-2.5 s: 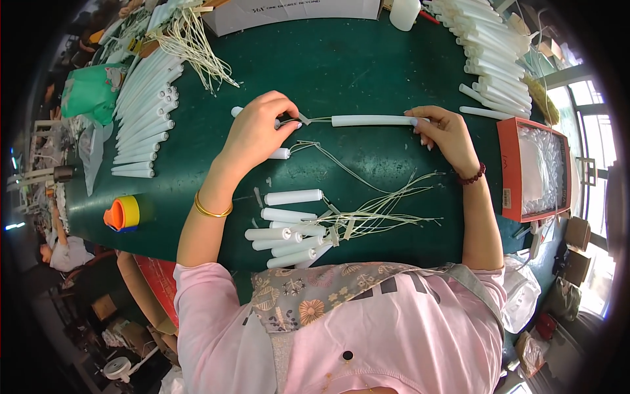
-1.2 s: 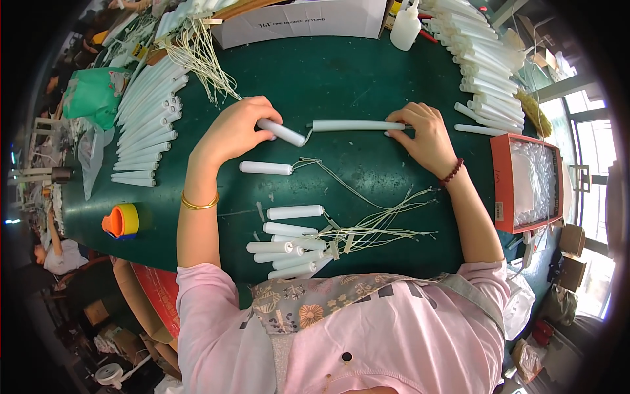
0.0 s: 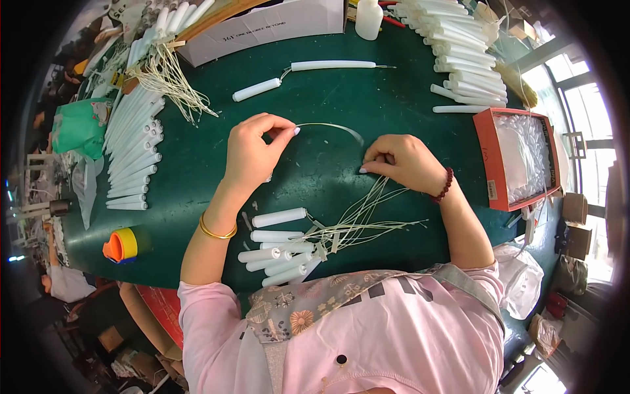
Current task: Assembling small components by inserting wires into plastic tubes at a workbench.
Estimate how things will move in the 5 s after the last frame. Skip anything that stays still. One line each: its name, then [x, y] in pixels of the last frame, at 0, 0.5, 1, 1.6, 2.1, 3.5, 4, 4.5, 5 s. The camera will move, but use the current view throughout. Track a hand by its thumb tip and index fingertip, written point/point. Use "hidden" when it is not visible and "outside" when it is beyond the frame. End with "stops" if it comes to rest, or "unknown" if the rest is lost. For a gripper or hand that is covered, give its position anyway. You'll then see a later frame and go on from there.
short white tube with wires: hidden [232, 179] [232, 181] [228, 181] [227, 183] [237, 179] [235, 176] [243, 175] [245, 174]
long white plastic tube: [452, 96] [452, 96] [452, 96] [413, 117] [408, 118] [393, 123] [434, 138] [431, 150] [422, 133]
left hand: [296, 130]/[292, 129] [305, 134]/[304, 131] [300, 142]/[301, 141] [292, 126]/[292, 123] [294, 127]/[293, 124] [312, 147]/[312, 148] [301, 146]/[301, 147] [362, 154]/[366, 143] [363, 137]/[360, 132]
right hand: [369, 170]/[367, 154] [375, 133]/[374, 124] [400, 116]/[396, 105] [393, 122]/[389, 112] [388, 127]/[383, 117] [367, 139]/[359, 128] [404, 133]/[400, 121] [405, 145]/[402, 134] [394, 136]/[386, 124]

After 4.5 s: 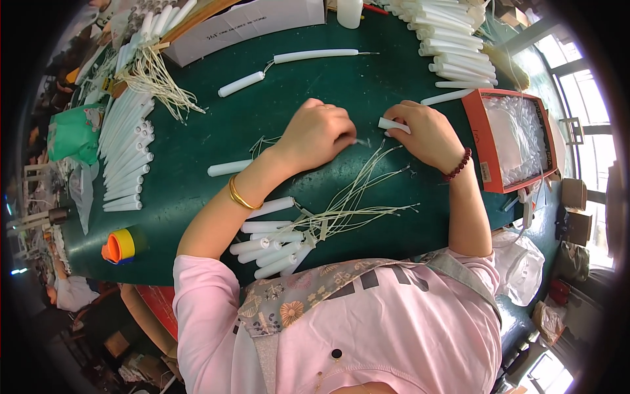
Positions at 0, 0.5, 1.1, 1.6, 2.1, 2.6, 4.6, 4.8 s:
short white tube with wires: [231, 167] [233, 166] [227, 165] [222, 164] [220, 167] [219, 162] stops
long white plastic tube: [418, 133] [407, 116] [346, 124] [349, 119] [348, 123] [343, 119] stops
left hand: [349, 141]/[352, 130] [349, 124]/[346, 120] [268, 151]/[259, 137] [284, 142]/[283, 141] [283, 133]/[280, 133] [280, 130]/[279, 131] [286, 133]/[287, 128] [285, 134]/[286, 130]
right hand: [393, 130]/[389, 119] [380, 122]/[372, 110] [376, 124]/[365, 102] [375, 124]/[368, 109] [375, 117]/[372, 108] [379, 119]/[373, 101] [374, 108]/[378, 111] [373, 115]/[374, 110]

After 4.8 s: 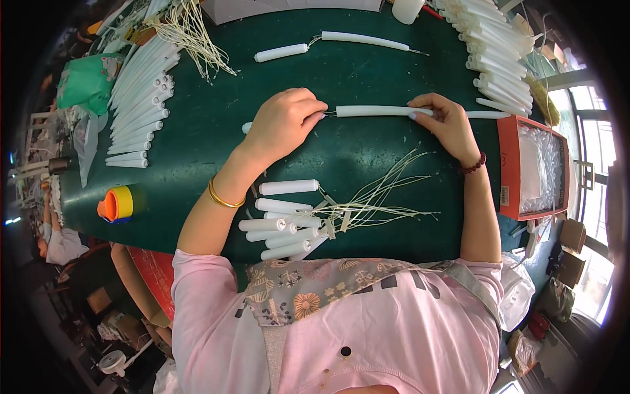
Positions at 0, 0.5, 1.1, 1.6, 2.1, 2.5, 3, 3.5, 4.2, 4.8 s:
short white tube with wires: [249, 128] [249, 125] [273, 94] [291, 72] [286, 61] stops
long white plastic tube: [384, 110] [375, 110] [371, 112] [374, 68] [371, 49] stops
short white tube with wires: [262, 226] [262, 226] [262, 226] [262, 226] [262, 226] [260, 226] [250, 102] [231, 133] [246, 125] [243, 127]
long white plastic tube: [485, 115] [485, 115] [485, 115] [485, 115] [485, 115] [485, 115] [485, 115] [485, 115] [485, 115] [466, 87]
left hand: [320, 113]/[321, 110] [320, 117]/[320, 105] [316, 113]/[318, 97] [287, 81]/[284, 70] [298, 194]/[305, 174] [274, 232]/[274, 213] [269, 103]/[265, 90] [327, 93]/[325, 71] [355, 105]/[356, 101] [347, 96]/[346, 93]
right hand: [412, 114]/[413, 109] [410, 119]/[409, 105] [412, 118]/[408, 103] [402, 78]/[402, 70] [372, 186]/[371, 171] [334, 217]/[328, 206] [402, 108]/[372, 108] [407, 92]/[404, 80] [398, 108]/[394, 101] [481, 91]/[485, 70]

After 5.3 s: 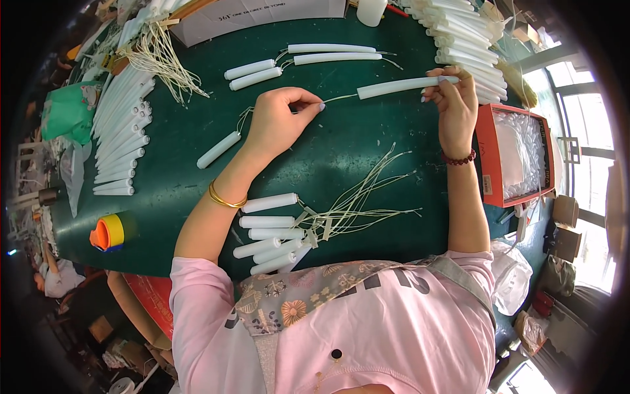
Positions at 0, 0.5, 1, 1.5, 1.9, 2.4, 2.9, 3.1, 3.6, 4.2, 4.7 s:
short white tube with wires: [219, 150] [224, 144] [228, 139] [228, 138] [269, 131] [264, 87] stops
long white plastic tube: [406, 85] [358, 98] [362, 110] [360, 107] [352, 112] [341, 68] stops
short white tube with wires: [256, 247] [256, 247] [256, 247] [256, 247] [256, 247] [256, 247] [260, 247] [260, 243] [242, 176] [215, 151] [221, 147]
left hand: [320, 108]/[320, 101] [257, 113]/[254, 101] [294, 123]/[296, 106] [289, 119]/[288, 118] [293, 131]/[293, 106] [275, 114]/[267, 105] [272, 254]/[266, 239] [269, 249]/[265, 234] [247, 177]/[243, 160] [301, 116]/[305, 96] [320, 110]/[317, 109]
right hand: [443, 78]/[442, 67] [393, 101]/[384, 91] [389, 111]/[386, 96] [387, 109]/[386, 99] [383, 109]/[380, 98] [357, 96]/[355, 87] [324, 220]/[319, 209] [334, 226]/[330, 221] [335, 187]/[331, 177] [381, 122]/[373, 105] [457, 96]/[451, 88]

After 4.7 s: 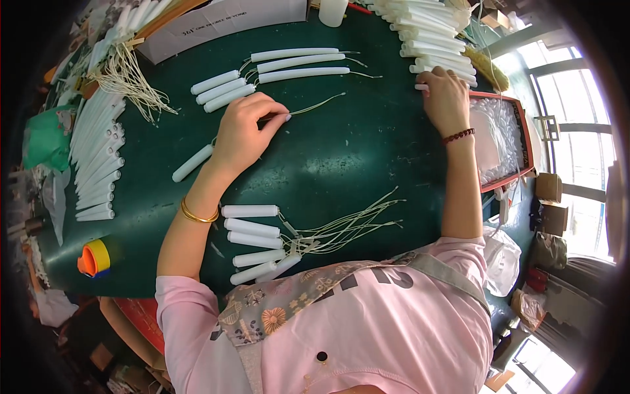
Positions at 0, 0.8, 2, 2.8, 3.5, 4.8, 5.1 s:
short white tube with wires: [193, 163] [194, 163] [191, 160] [229, 107] stops
long white plastic tube: [440, 88] [385, 83] [311, 119] [315, 83] stops
short white tube with wires: [250, 211] [250, 211] [250, 211] [250, 211] [211, 159] [205, 168] [205, 168]
long white plastic tube: hidden hidden [443, 83] [443, 83] [443, 83] [438, 74] [424, 91]
left hand: [286, 117]/[283, 115] [288, 115]/[285, 113] [251, 134]/[252, 127] [227, 116]/[219, 106] [219, 164]/[214, 150] [291, 135]/[292, 130] [292, 135]/[293, 129]
right hand: [425, 88]/[419, 81] [429, 73]/[423, 59] [342, 116]/[338, 105] [347, 84]/[344, 76] [313, 169]/[316, 158] [427, 77]/[423, 66] [404, 89]/[395, 60]

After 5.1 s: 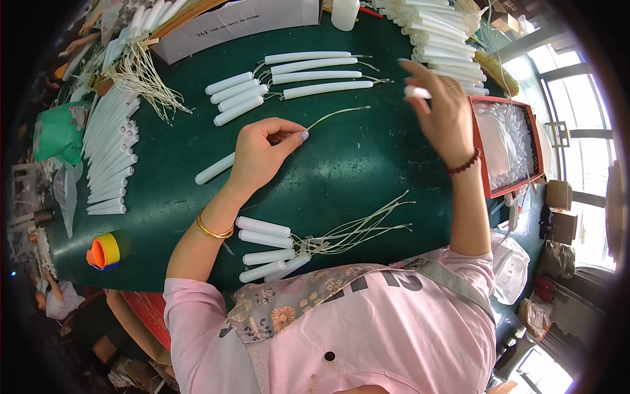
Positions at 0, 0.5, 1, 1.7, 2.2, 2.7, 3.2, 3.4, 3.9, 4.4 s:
long white plastic tube: [433, 96] [384, 121] [393, 120] [341, 136] [344, 130] [344, 125] [344, 124] [339, 123] [337, 127] [336, 128]
left hand: [303, 137]/[304, 132] [306, 137]/[306, 132] [304, 137]/[303, 134] [255, 176]/[259, 156] [278, 151]/[280, 150] [271, 149]/[278, 147] [271, 148]/[277, 145] [270, 147]/[276, 142] [273, 148]/[284, 141] [283, 153]/[283, 143]
right hand: [414, 94]/[405, 64] [358, 124]/[333, 90] [367, 123]/[345, 88] [372, 135]/[368, 123] [367, 134]/[362, 117] [376, 129]/[370, 112] [372, 122]/[369, 111] [374, 123]/[369, 115] [373, 126]/[369, 114] [375, 130]/[369, 119]

